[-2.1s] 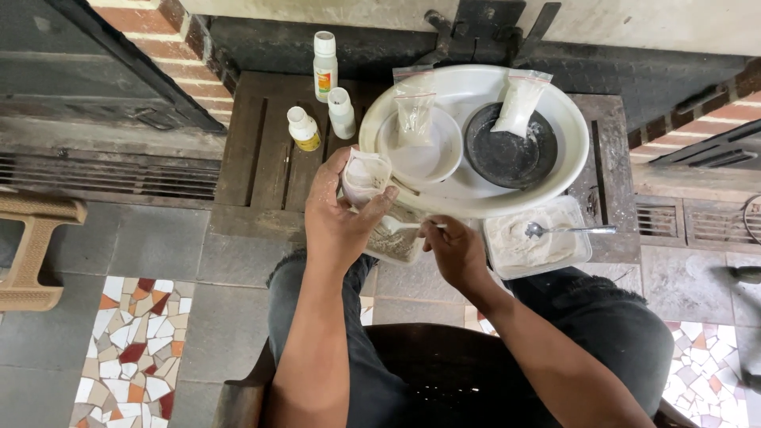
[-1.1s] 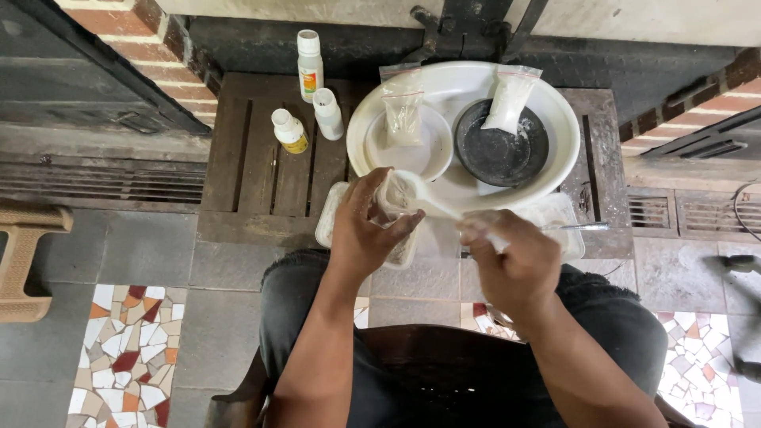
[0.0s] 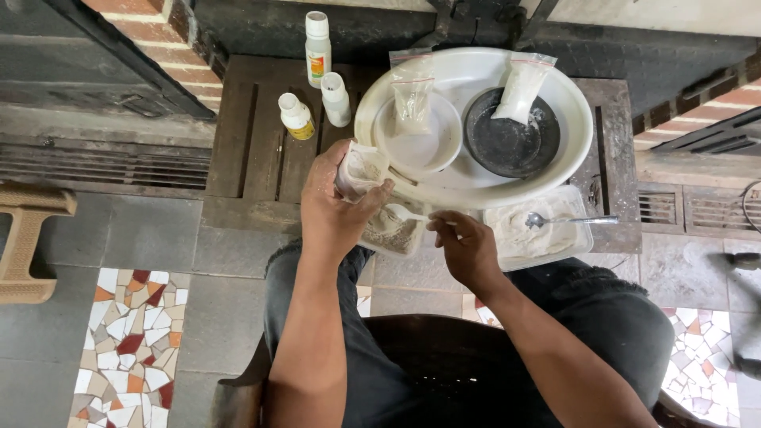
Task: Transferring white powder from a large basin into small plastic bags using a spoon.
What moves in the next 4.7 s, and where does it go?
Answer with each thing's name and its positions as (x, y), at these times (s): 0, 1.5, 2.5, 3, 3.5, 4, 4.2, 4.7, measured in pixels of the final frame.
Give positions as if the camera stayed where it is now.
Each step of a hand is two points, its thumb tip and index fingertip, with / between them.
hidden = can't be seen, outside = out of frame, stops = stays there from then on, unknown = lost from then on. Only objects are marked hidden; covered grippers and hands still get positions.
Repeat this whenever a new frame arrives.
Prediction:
small clear zip bag: (361, 170) (369, 170) (358, 166) (395, 185) (363, 168) (359, 166) (359, 167) (368, 172)
white plastic spoon: (419, 218) (460, 208) (433, 209) (460, 198) (458, 210) (421, 213) (417, 217) (465, 202)
left hand: (390, 183)/(348, 143) (404, 187)/(366, 149) (383, 180)/(346, 143) (421, 205)/(391, 161) (391, 187)/(360, 149) (386, 182)/(348, 145) (387, 183)/(350, 146) (394, 191)/(361, 151)
right hand: (435, 221)/(430, 219) (496, 225)/(485, 225) (467, 208)/(456, 207) (486, 213)/(485, 209) (491, 223)/(482, 225) (439, 219)/(434, 216) (434, 220)/(429, 218) (513, 201)/(507, 200)

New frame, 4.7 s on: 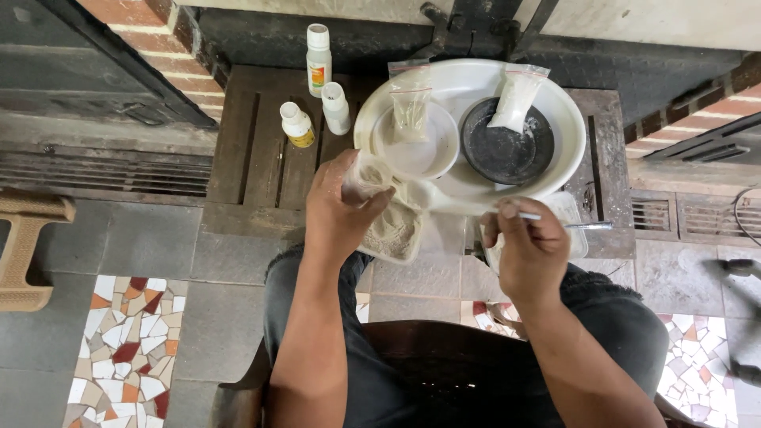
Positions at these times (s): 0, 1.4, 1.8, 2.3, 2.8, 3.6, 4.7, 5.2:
small clear zip bag: (366, 177) (411, 121) (417, 116) (411, 139) stops
white plastic spoon: (461, 206) (439, 255) (450, 244) (449, 243) (447, 244) (445, 247) (445, 280) (445, 280)
left hand: (392, 195)/(360, 157) (432, 135)/(399, 124) (431, 137)/(391, 112) (407, 135)/(403, 132) (414, 133)/(408, 132) (377, 172)/(377, 167) (433, 265)/(429, 275) (419, 257)/(416, 264)
right hand: (507, 205)/(502, 204) (425, 257)/(419, 259) (431, 254)/(428, 258) (433, 253)/(433, 263) (431, 253)/(424, 252) (431, 251)/(429, 234) (461, 308)/(464, 312) (464, 311)/(459, 304)

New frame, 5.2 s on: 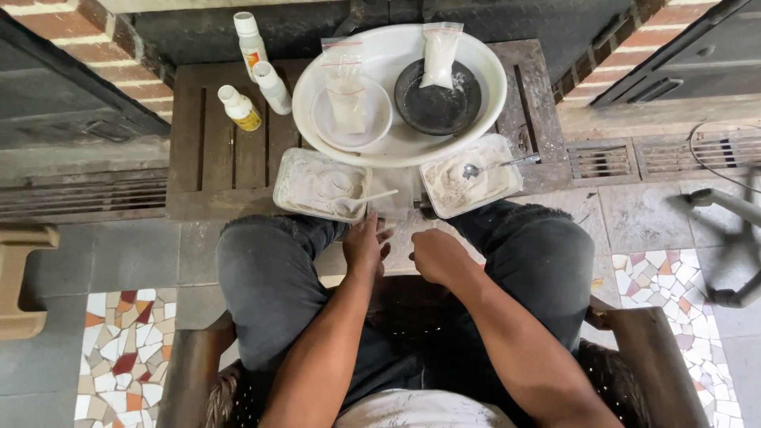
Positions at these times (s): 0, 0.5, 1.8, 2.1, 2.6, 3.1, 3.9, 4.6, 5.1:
small clear zip bag: (392, 199) (392, 199) (427, 185) (440, 186) (425, 177) (433, 174) (441, 176) (451, 172) (460, 169)
left hand: (373, 212)/(373, 220) (373, 222)/(369, 223) (460, 237)/(406, 164) (466, 219)/(432, 154) (427, 193)/(417, 152) (455, 187)/(420, 130) (457, 197)/(436, 140) (442, 174)/(443, 141) (456, 145)/(446, 153)
right hand: (422, 256)/(419, 252) (418, 248)/(411, 230) (448, 192)/(468, 199) (452, 197)/(477, 198) (452, 183)/(451, 167) (450, 172)/(445, 161) (457, 153)/(445, 145) (476, 150)/(472, 156) (477, 151)/(470, 154)

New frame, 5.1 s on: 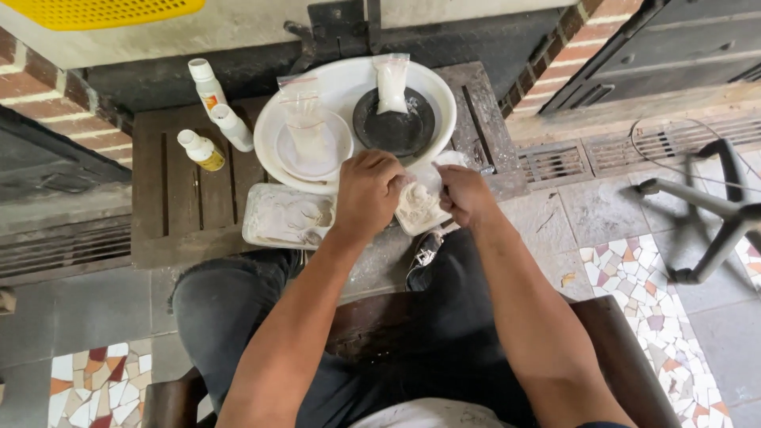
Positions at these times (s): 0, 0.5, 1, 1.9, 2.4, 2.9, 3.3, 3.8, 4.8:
small clear zip bag: (421, 189) (417, 179) (395, 204) (401, 204) (393, 202) (415, 235) (410, 230) (407, 225) (411, 216)
metal spoon: (485, 170) (485, 170) (485, 170) (485, 170) (460, 180) (438, 174) (452, 159) (452, 167) (454, 169)
left hand: (410, 170)/(402, 179) (401, 194)/(398, 165) (414, 211)/(400, 168) (409, 216)/(408, 187) (400, 217)/(396, 184) (424, 246)/(415, 214) (420, 239)/(408, 209) (419, 234)/(403, 208) (421, 226)/(406, 201)
right hand: (435, 171)/(429, 175) (440, 159)/(438, 166) (402, 216)/(393, 201) (410, 222)/(406, 204) (473, 172)/(487, 158) (450, 164)/(447, 174) (464, 156)/(459, 150) (463, 164)/(455, 162) (464, 157)/(459, 162)

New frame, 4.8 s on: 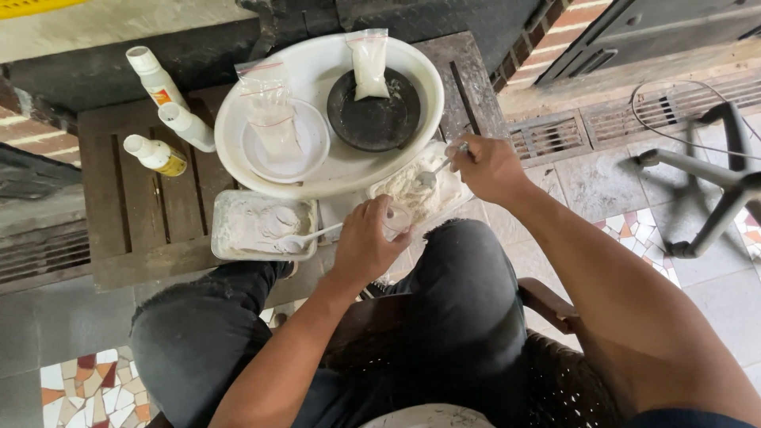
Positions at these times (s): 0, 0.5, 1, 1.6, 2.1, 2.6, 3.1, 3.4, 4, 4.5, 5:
metal spoon: (444, 165) (459, 154) (438, 172) (446, 174) (455, 156) (455, 159) (456, 158) (431, 177) (438, 171) (443, 162) (442, 164)
right hand: (454, 152)/(449, 158) (484, 129)/(474, 142) (456, 146)/(446, 165) (457, 161)/(453, 160) (467, 152)/(467, 141) (471, 146)/(465, 149) (483, 131)/(474, 145) (451, 157)/(440, 164) (453, 163)/(446, 162) (455, 158)/(453, 153) (454, 154)/(449, 157)

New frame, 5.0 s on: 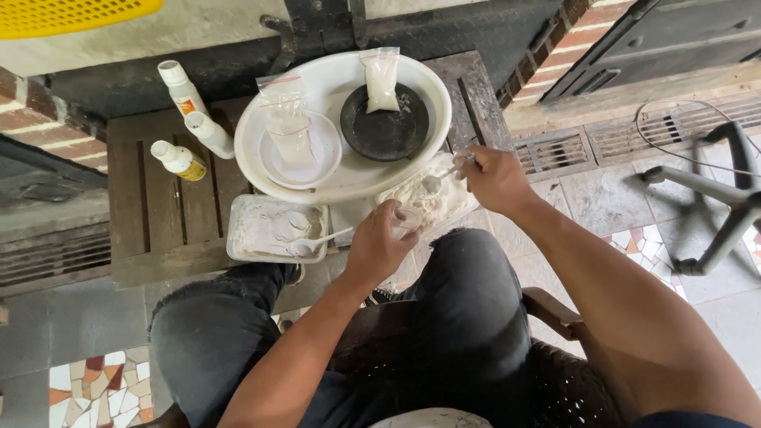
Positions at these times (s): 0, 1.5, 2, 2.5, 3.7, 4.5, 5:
metal spoon: (449, 172) (447, 189) (455, 173) (460, 174) (464, 168) (439, 183) (442, 181)
right hand: (462, 163)/(456, 166) (461, 176)/(453, 180) (465, 166)/(459, 160) (475, 164)/(467, 158) (478, 160)/(475, 164) (459, 167)/(448, 169) (460, 170)/(456, 169)

